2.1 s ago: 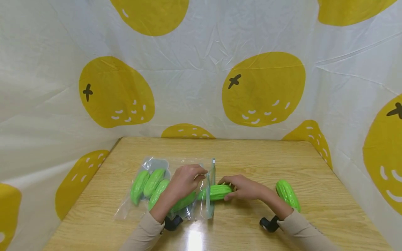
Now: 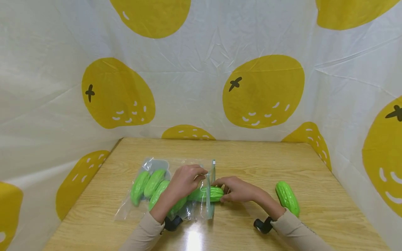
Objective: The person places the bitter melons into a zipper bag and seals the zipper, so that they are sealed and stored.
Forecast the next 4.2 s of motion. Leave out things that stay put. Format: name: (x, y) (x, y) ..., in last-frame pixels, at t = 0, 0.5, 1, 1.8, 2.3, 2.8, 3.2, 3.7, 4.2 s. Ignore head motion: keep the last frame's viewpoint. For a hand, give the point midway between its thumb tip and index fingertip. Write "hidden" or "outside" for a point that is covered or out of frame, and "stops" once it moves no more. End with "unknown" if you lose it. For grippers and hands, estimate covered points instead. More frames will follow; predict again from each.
green toy bitter melon: (205, 195) (204, 195) (203, 196) (200, 196) (198, 196) (196, 197) (195, 198) (191, 201) (189, 202)
right hand: (220, 195) (218, 194) (219, 194) (217, 195) (217, 194) (218, 195) (217, 197) (214, 197) (212, 195)

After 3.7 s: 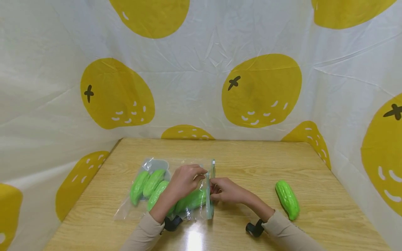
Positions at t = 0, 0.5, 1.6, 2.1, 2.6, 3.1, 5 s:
right hand: (214, 197) (211, 195) (211, 191) (219, 188) (231, 184) (245, 179) (294, 190)

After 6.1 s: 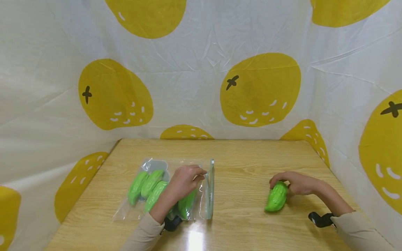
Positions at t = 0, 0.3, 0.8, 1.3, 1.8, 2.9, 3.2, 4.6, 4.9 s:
green toy bitter melon: (277, 197) (276, 195) (270, 190) (262, 185) (254, 182) (237, 179) (235, 179) (222, 180) (220, 181)
right hand: (285, 194) (286, 195) (281, 191) (270, 187) (263, 184) (247, 181) (244, 181) (232, 182) (232, 182)

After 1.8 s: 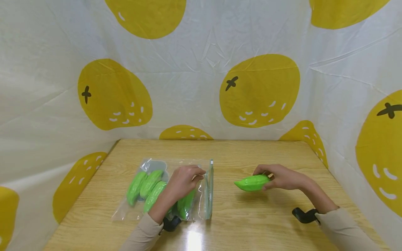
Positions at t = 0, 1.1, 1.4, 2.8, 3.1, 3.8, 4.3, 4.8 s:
green toy bitter melon: (253, 183) (237, 180) (234, 180) (221, 181) (219, 182) (213, 181) (210, 180) (208, 181)
right hand: (262, 185) (246, 182) (243, 182) (231, 182) (231, 182) (226, 181) (223, 182) (222, 182)

